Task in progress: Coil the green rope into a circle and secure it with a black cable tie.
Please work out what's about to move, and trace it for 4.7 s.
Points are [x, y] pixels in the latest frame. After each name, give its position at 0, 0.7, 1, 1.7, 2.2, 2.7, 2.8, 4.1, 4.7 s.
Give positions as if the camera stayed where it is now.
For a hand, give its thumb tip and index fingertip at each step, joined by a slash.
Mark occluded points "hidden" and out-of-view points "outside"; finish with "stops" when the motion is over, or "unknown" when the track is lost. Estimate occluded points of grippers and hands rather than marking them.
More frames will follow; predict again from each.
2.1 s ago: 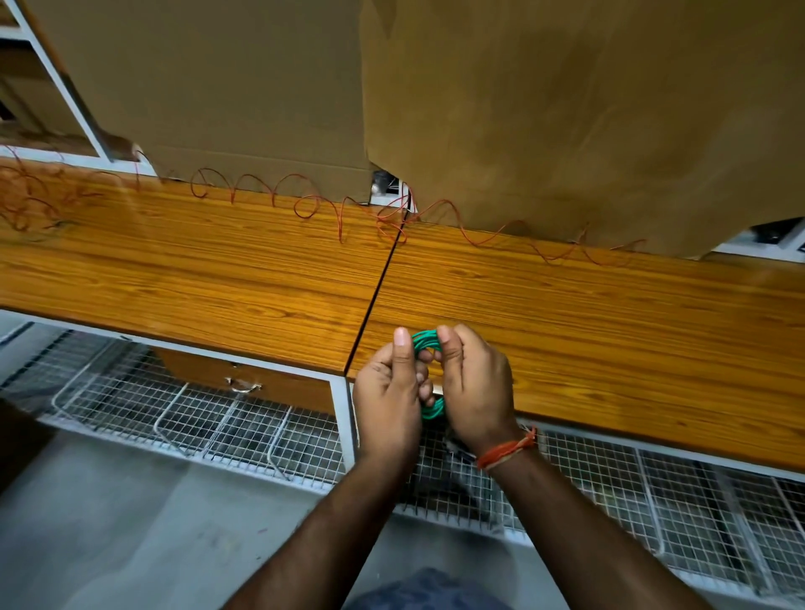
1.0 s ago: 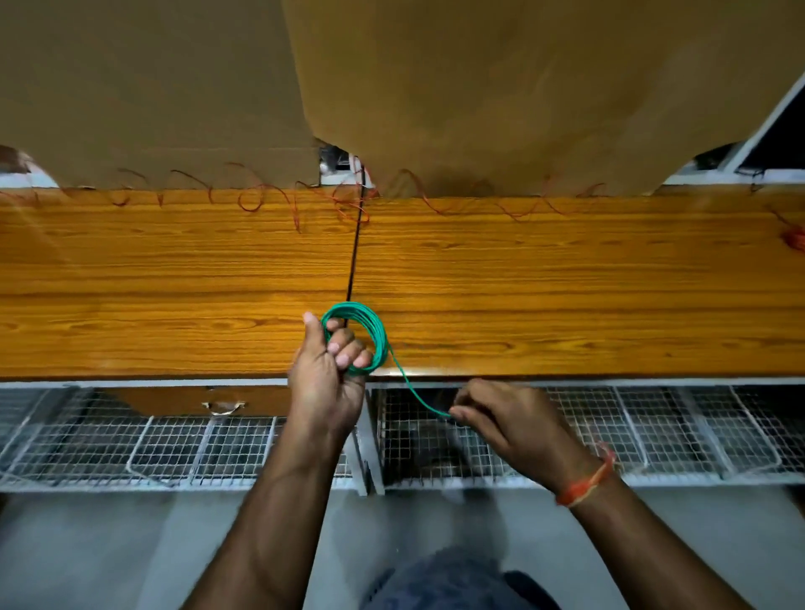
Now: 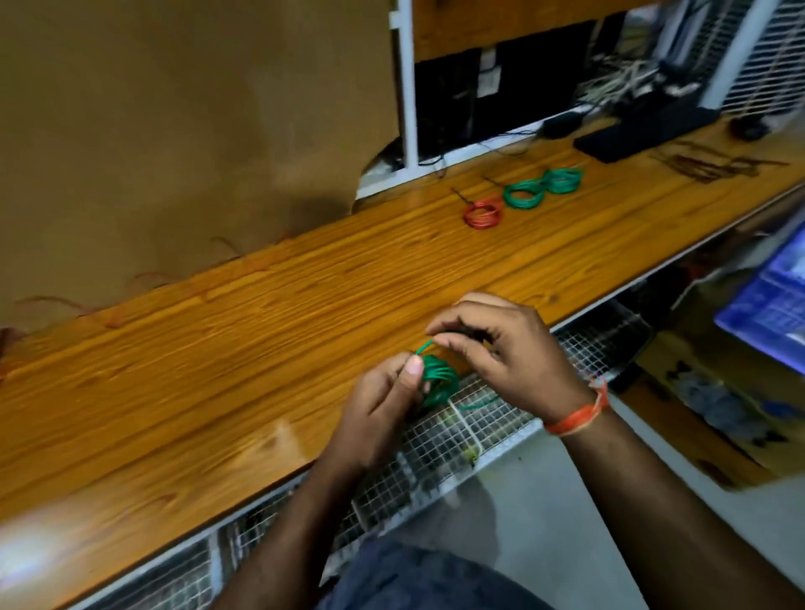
green rope coil: [434, 379] [506, 241] [532, 221] [610, 191] [617, 185] [606, 193] [594, 205] [585, 193] [633, 194]
left hand: [425, 353]/[429, 388] [486, 223]/[495, 227] [511, 205]/[530, 203] [576, 186]/[620, 172] [598, 176]/[619, 181] [572, 194]/[588, 197] [565, 199]/[585, 197] [574, 176]/[579, 197] [625, 163]/[615, 188]
right hand: [447, 331]/[438, 328] [527, 279]/[525, 272] [547, 244]/[546, 244] [625, 213]/[628, 219] [635, 199]/[635, 211] [632, 193]/[643, 213] [650, 181]/[648, 200] [604, 179]/[599, 203] [640, 166]/[636, 190]

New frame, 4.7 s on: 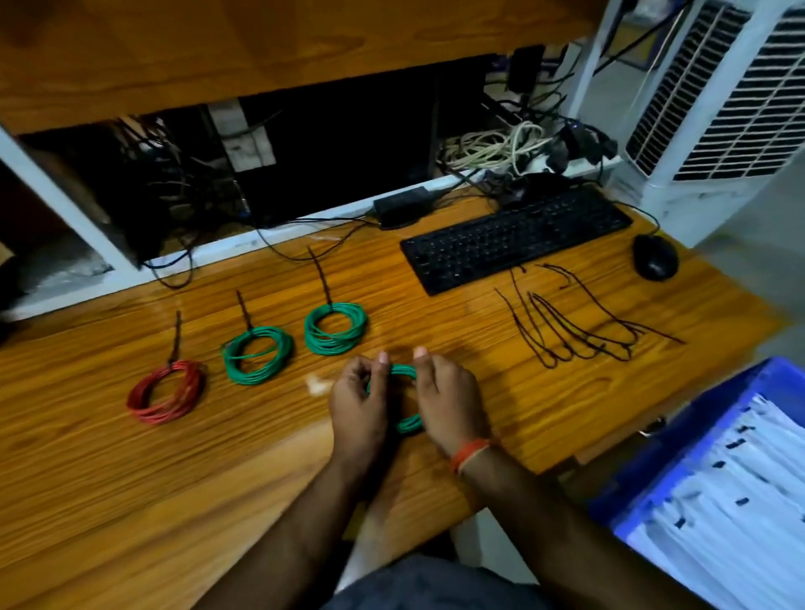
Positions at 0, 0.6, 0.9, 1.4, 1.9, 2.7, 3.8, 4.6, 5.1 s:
green rope coil: [400, 397] [438, 381] [439, 381] [434, 379] [433, 377] [430, 375] [433, 385] stops
black cable tie: [526, 340] [526, 340] [528, 330] [511, 342] [477, 339] [437, 356] [427, 346] stops
left hand: [386, 348]/[383, 374] [420, 336]/[415, 360] [424, 336]/[418, 359] [414, 334]/[410, 360] [410, 335]/[406, 361] [413, 330]/[413, 350] [423, 347]/[425, 355] [423, 342]/[418, 361] [422, 341]/[417, 359]
right hand: [423, 346]/[418, 380] [519, 356]/[530, 349] [525, 359]/[529, 363] [519, 347]/[522, 345] [466, 356]/[469, 358] [443, 366]/[441, 363] [436, 362]/[430, 360] [435, 341]/[433, 336] [434, 342]/[434, 338]

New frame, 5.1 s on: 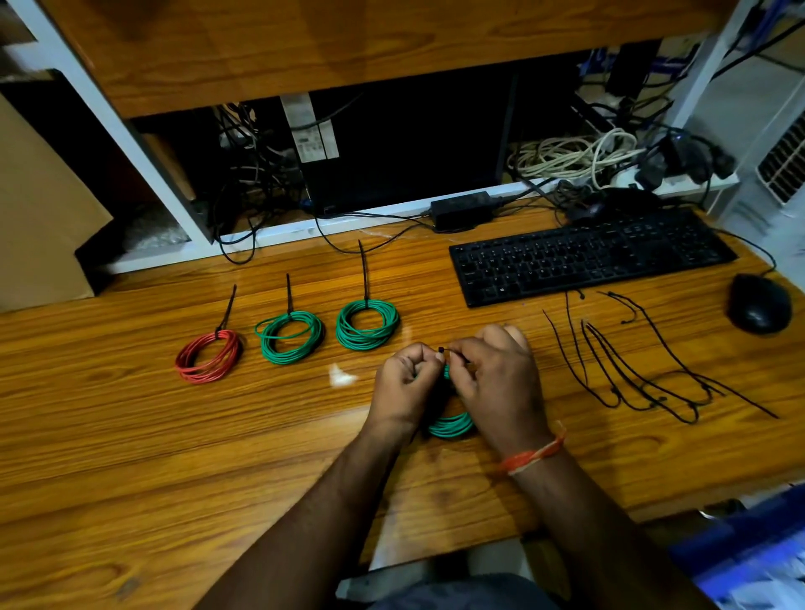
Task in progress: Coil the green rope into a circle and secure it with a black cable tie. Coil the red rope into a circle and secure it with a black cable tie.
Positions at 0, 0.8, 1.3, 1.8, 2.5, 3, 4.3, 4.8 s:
green rope coil: [448, 407] [449, 412] [456, 413] [459, 412] [452, 413] [308, 426] [134, 368] [134, 368]
black cable tie: [443, 356] [445, 356] [454, 363] [458, 362] [456, 348] [306, 360] [147, 329] [147, 329]
left hand: [444, 354]/[437, 372] [446, 357]/[442, 376] [452, 363]/[454, 375] [454, 368]/[453, 380] [456, 366]/[464, 376] [281, 383]/[301, 390] outside outside
right hand: [457, 358]/[457, 353] [453, 358]/[458, 363] [457, 356]/[455, 356] [454, 350]/[458, 358] [465, 323]/[461, 327] [287, 326]/[282, 327] [3, 451]/outside outside

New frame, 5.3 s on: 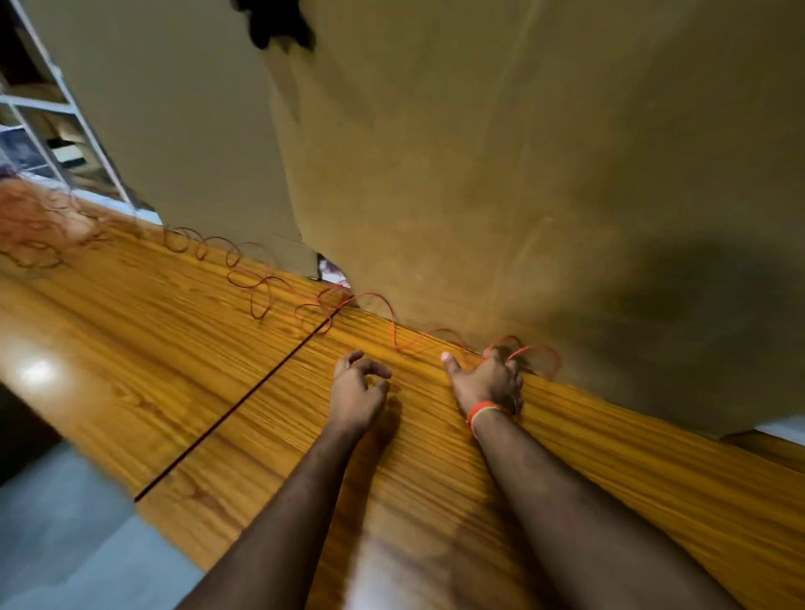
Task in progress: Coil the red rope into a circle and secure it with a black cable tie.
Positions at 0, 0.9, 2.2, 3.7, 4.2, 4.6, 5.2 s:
thin red rope: [358, 306] [281, 289] [244, 398] [106, 505] [126, 458] [92, 454] outside
left hand: [376, 382]/[382, 375] [241, 269]/[224, 246] [241, 399]/[241, 406] [75, 485]/[67, 517] [62, 382]/[46, 420] [52, 367]/[33, 389] [21, 427]/[32, 461]
right hand: [445, 355]/[476, 360] [302, 306]/[297, 317] [263, 434]/[258, 443] [127, 566]/[119, 557] [168, 498]/[156, 507] [127, 512]/[115, 517] outside

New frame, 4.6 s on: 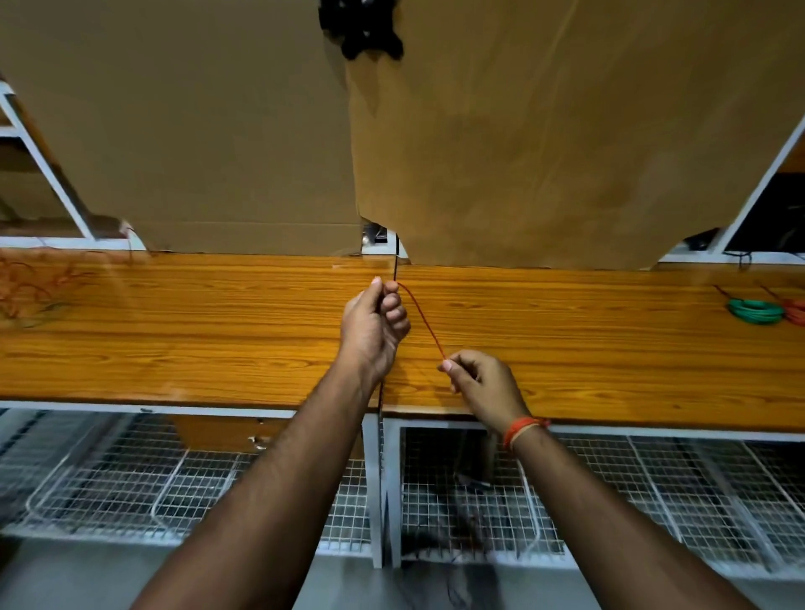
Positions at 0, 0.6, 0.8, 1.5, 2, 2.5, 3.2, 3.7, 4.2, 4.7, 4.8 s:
thin red rope: [428, 327] [414, 357] [407, 348] [439, 398] [472, 433] [487, 398] [575, 439] [562, 432] [520, 436] [469, 442] [463, 447]
left hand: [377, 280]/[392, 287] [394, 313]/[411, 331] [404, 329]/[415, 350] [424, 382]/[432, 409] [457, 396]/[461, 415] [460, 379]/[469, 383] [558, 410]/[567, 435] [549, 409]/[566, 435] [508, 404]/[516, 422] [451, 408]/[462, 438] [449, 407]/[456, 440]
right hand: [448, 365]/[442, 371] [436, 351]/[430, 351] [429, 340]/[428, 340] [444, 381]/[444, 401] [475, 406]/[473, 412] [575, 444]/[575, 442] [600, 451]/[599, 444] [570, 416]/[562, 427] [526, 413]/[525, 427] [532, 412]/[519, 425] [507, 447]/[505, 466]

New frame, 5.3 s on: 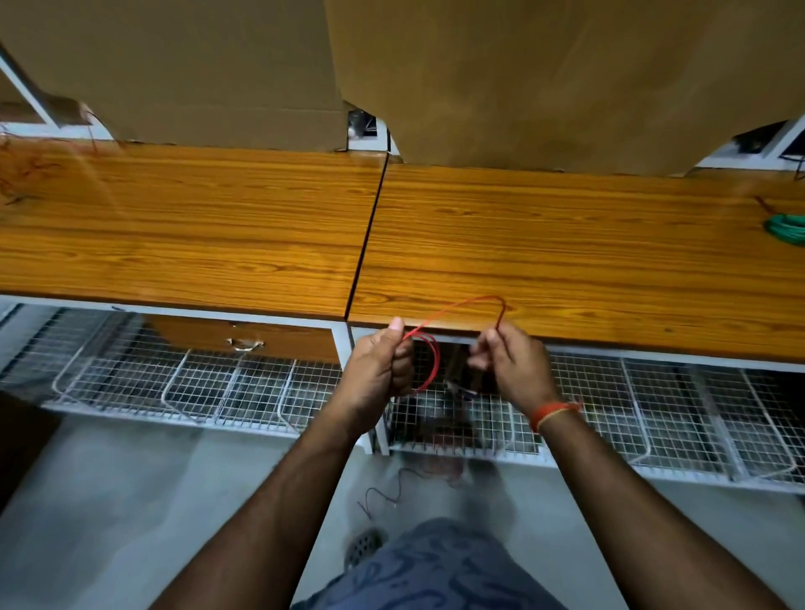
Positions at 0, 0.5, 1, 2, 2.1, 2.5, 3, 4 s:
thin red rope: [420, 358] [420, 354] [421, 356] [441, 366] [443, 363] [384, 327] [413, 346] [402, 335]
left hand: [400, 320]/[396, 357] [401, 311]/[394, 352] [402, 318]/[402, 356] [424, 340]/[427, 353] [425, 337]/[427, 349] [357, 304]/[365, 308] [405, 332]/[414, 350] [377, 311]/[378, 325]
right hand: [487, 348]/[478, 363] [461, 423]/[462, 435] [461, 384]/[460, 398] [451, 339]/[453, 365] [452, 338]/[454, 364] [470, 376]/[469, 376] [426, 349]/[419, 340] [439, 360]/[435, 355]

